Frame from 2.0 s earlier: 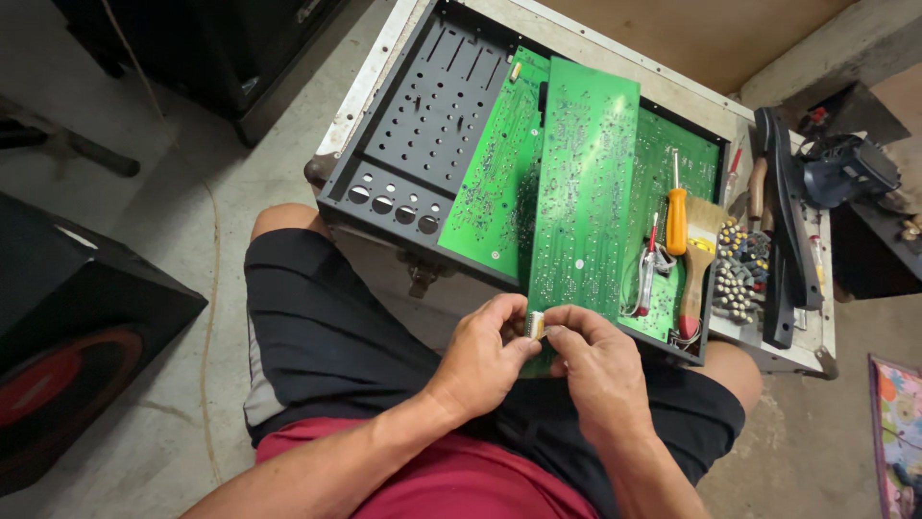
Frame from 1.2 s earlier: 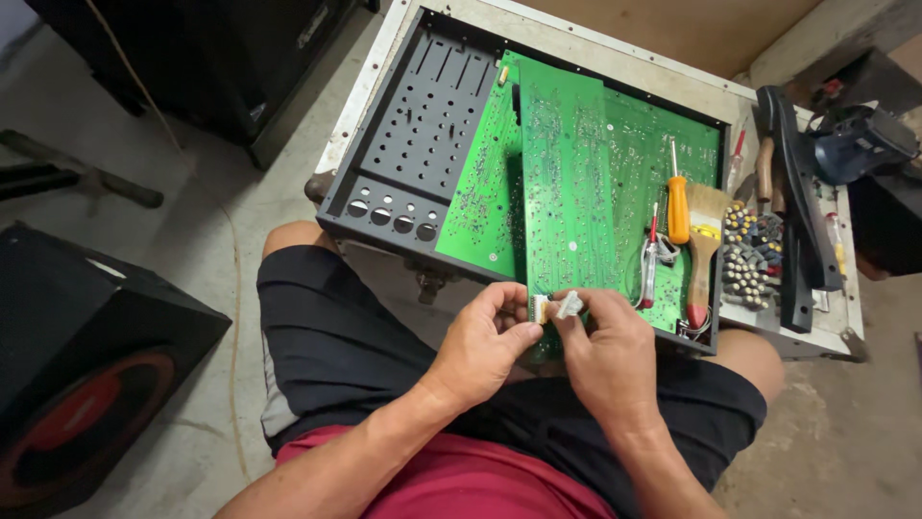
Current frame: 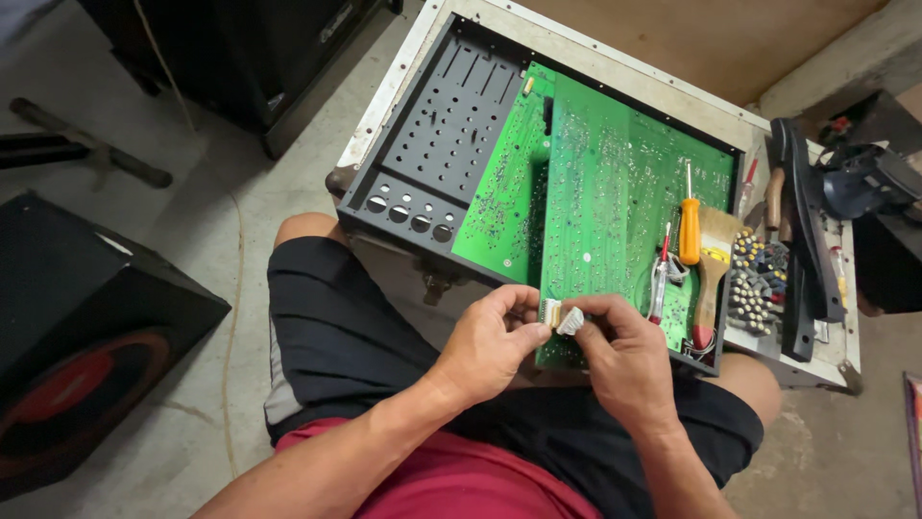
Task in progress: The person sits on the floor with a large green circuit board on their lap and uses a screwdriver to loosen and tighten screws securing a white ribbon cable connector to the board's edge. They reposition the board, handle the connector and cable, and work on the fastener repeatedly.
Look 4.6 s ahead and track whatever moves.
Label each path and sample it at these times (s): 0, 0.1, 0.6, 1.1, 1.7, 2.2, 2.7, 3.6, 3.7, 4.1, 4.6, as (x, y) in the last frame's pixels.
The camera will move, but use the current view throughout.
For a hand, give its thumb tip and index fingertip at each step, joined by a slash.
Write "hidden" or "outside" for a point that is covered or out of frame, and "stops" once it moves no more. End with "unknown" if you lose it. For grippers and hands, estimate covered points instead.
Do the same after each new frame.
long narrow green circuit board: (588, 223) (589, 223) (580, 229) (581, 229) (578, 230) (575, 225) (576, 220) (567, 222) (565, 224) (574, 234) (579, 237)
short white ribbon cable with connectors: (566, 319) (561, 323) (558, 309) (571, 315) (561, 315) (557, 312) (553, 311) (538, 288) (547, 289) (535, 305) (531, 308)
left hand: (546, 329)/(547, 309) (547, 328)/(548, 307) (542, 324)/(545, 309) (544, 319)/(546, 304) (542, 318)/(545, 303) (542, 311)/(547, 299) (540, 310)/(541, 300) (516, 305)/(518, 295) (516, 303)/(517, 294) (526, 289)/(523, 309) (533, 297)/(500, 331)
right hand: (575, 319)/(570, 307) (567, 322)/(565, 310) (563, 322)/(566, 300) (574, 314)/(568, 301) (574, 312)/(561, 300) (571, 303)/(559, 291) (567, 304)/(556, 295) (534, 294)/(543, 277) (539, 297)/(548, 285) (566, 324)/(584, 297) (599, 350)/(619, 325)

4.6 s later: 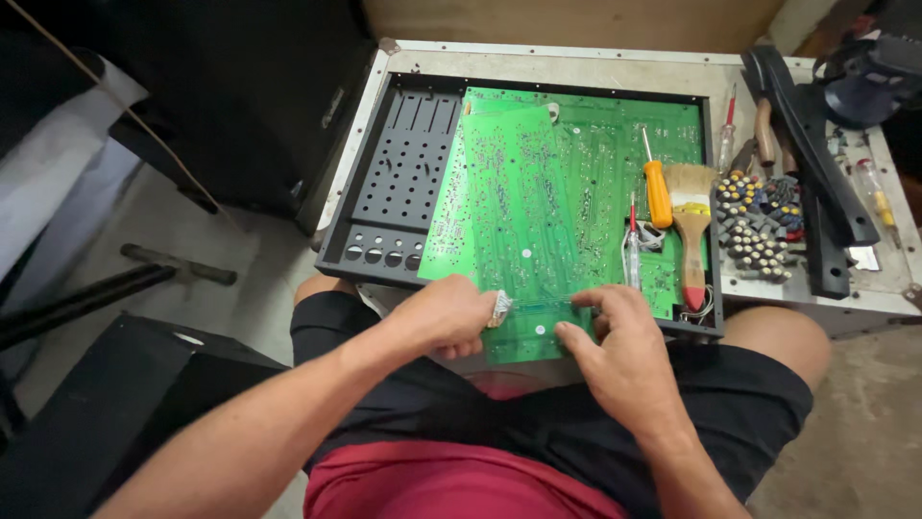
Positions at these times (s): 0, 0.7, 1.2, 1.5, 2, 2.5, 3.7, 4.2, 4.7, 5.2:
short white ribbon cable with connectors: (500, 307) (486, 300) (489, 297) (489, 294) (554, 278) (536, 281) (505, 306) (505, 293) (492, 300) (482, 286)
left hand: (497, 295)/(477, 336) (484, 300)/(478, 312) (482, 309)/(484, 320) (504, 329)/(510, 314) (498, 329)/(504, 309) (485, 313)/(464, 274) (472, 288)/(482, 288) (501, 262)/(511, 264) (469, 315)/(451, 286) (486, 328)/(490, 295)
right hand: (562, 331)/(579, 302) (551, 321)/(564, 298) (551, 315)/(563, 287) (495, 302)/(497, 287) (534, 275)/(539, 260) (521, 293)/(521, 283) (521, 289)/(531, 331) (522, 297)/(501, 261) (513, 306)/(505, 291) (499, 297)/(501, 285)

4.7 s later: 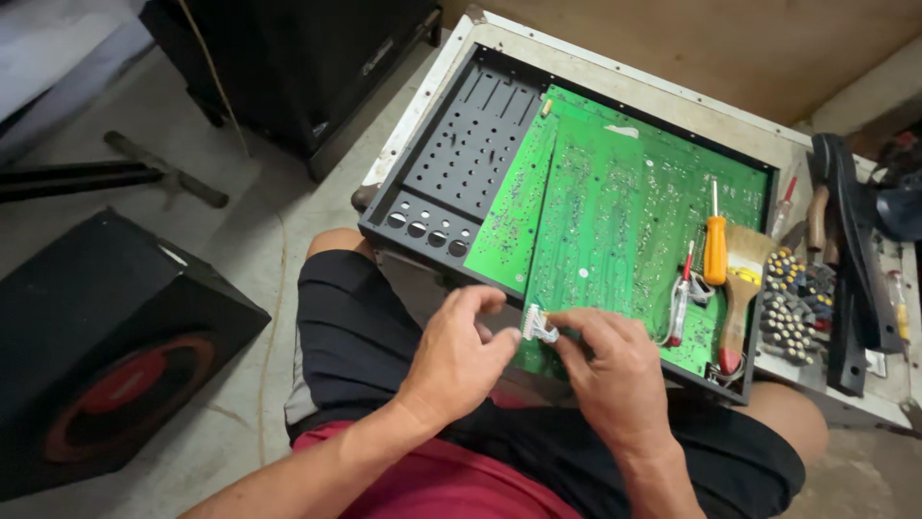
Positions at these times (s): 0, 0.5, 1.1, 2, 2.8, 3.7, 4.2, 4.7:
short white ribbon cable with connectors: (539, 326) (532, 308) (532, 309) (562, 333) (571, 311) (595, 316) (554, 314) (552, 318)
left hand: (514, 335)/(500, 299) (521, 349)/(529, 317) (522, 347)/(531, 312) (534, 326)/(539, 300) (532, 310)/(554, 313) (550, 310)/(558, 317) (547, 309)/(552, 317) (532, 305)/(530, 306)
right hand: (559, 338)/(556, 321) (548, 325)/(551, 312) (547, 326)/(550, 313) (576, 345)/(560, 357) (600, 302)/(581, 289) (570, 325)/(574, 288) (568, 331)/(563, 307) (565, 334)/(565, 316)

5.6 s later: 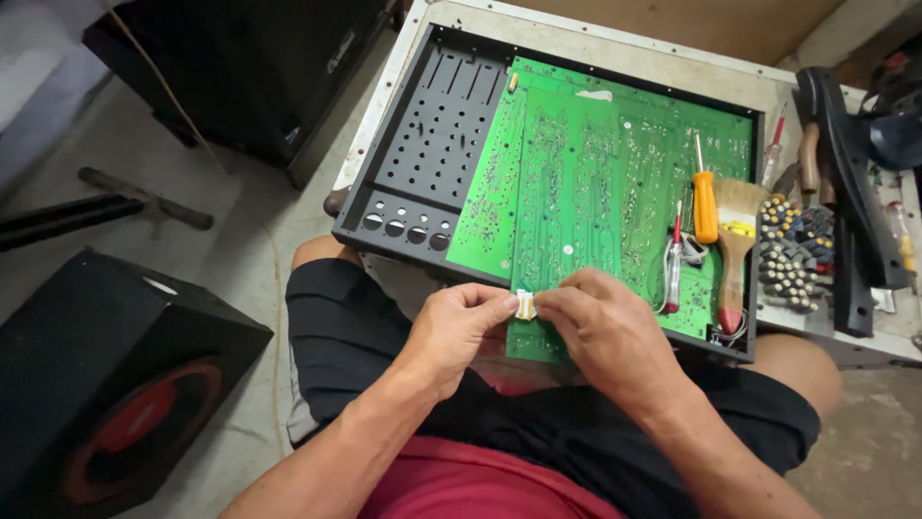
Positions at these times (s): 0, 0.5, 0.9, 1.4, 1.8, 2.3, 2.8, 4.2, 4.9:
short white ribbon cable with connectors: (527, 304) (535, 304) (530, 306) (532, 312) stops
left hand: (512, 297)/(516, 306) (511, 298)/(515, 310) (511, 299)/(516, 311) (514, 302)/(519, 313) (517, 306)/(523, 314) (517, 305)/(522, 312) (524, 308)/(528, 317) stops

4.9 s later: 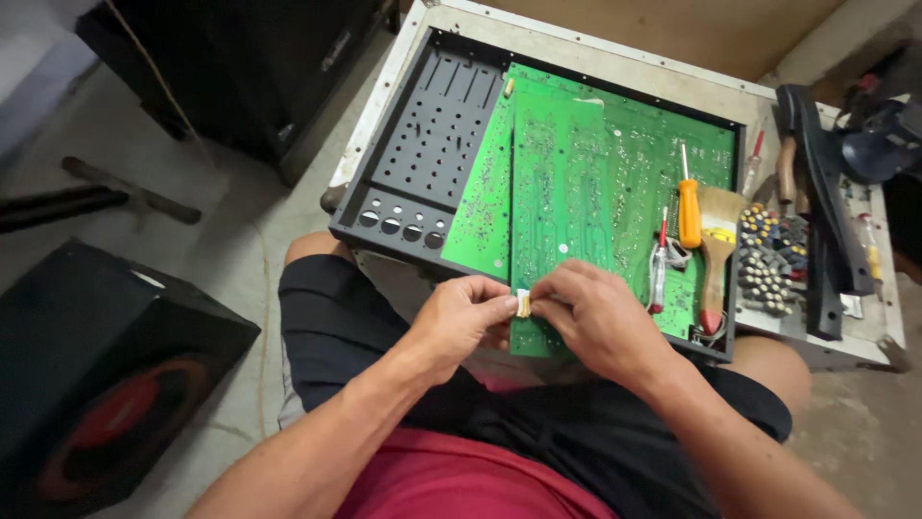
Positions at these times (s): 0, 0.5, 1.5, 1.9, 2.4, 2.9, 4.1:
short white ribbon cable with connectors: (524, 303) (534, 299) (557, 302) stops
clear tester screwdriver with red shaft and cap: (658, 264) (658, 264) (657, 248) (714, 253) (607, 319) (579, 310) (582, 281)
left hand: (517, 298)/(518, 305) (541, 315)/(536, 311) (541, 316)/(535, 319) (541, 310)/(529, 321) stops
right hand: (537, 307)/(539, 301) (552, 310)/(551, 297) (653, 276)/(673, 271) (715, 269)/(712, 265) (621, 342)/(614, 311) (603, 349)/(586, 313) (595, 294)/(583, 279)

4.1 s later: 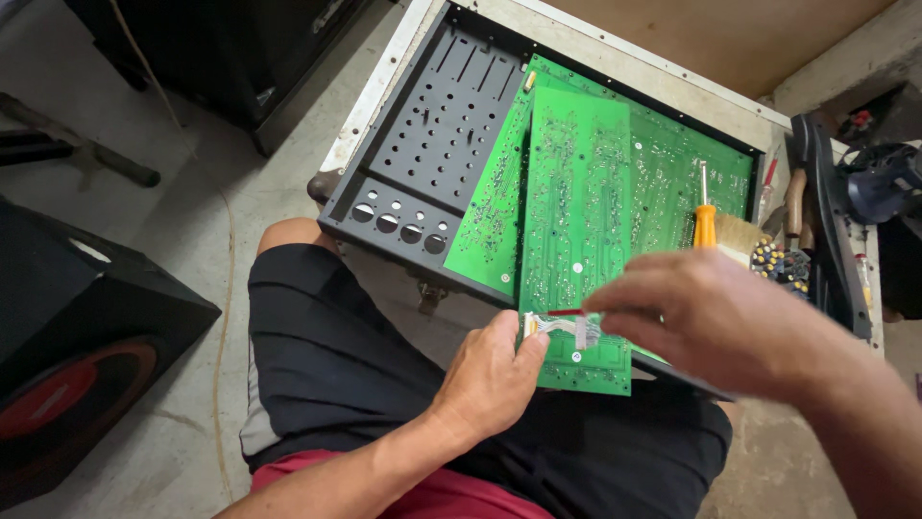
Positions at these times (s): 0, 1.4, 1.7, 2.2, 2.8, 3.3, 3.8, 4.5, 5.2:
clear tester screwdriver with red shaft and cap: (591, 310) (612, 307) (678, 284) (644, 373) (616, 363) (618, 331) (603, 370) (575, 307) (578, 320)
left hand: (540, 331)/(522, 341) (542, 329)/(533, 337) (546, 348)/(544, 334) (519, 317)/(539, 339) (519, 317)/(541, 338) (524, 315)/(543, 339) (523, 312)/(540, 338) (528, 316)/(540, 342) (536, 316)/(557, 333)
right hand: (608, 329)/(593, 310) (635, 323)/(628, 305) (707, 297)/(694, 287) (669, 376)/(668, 370) (621, 363)/(626, 361) (626, 325)/(628, 330) (618, 400)/(629, 380) (563, 331)/(563, 302) (570, 325)/(562, 310)

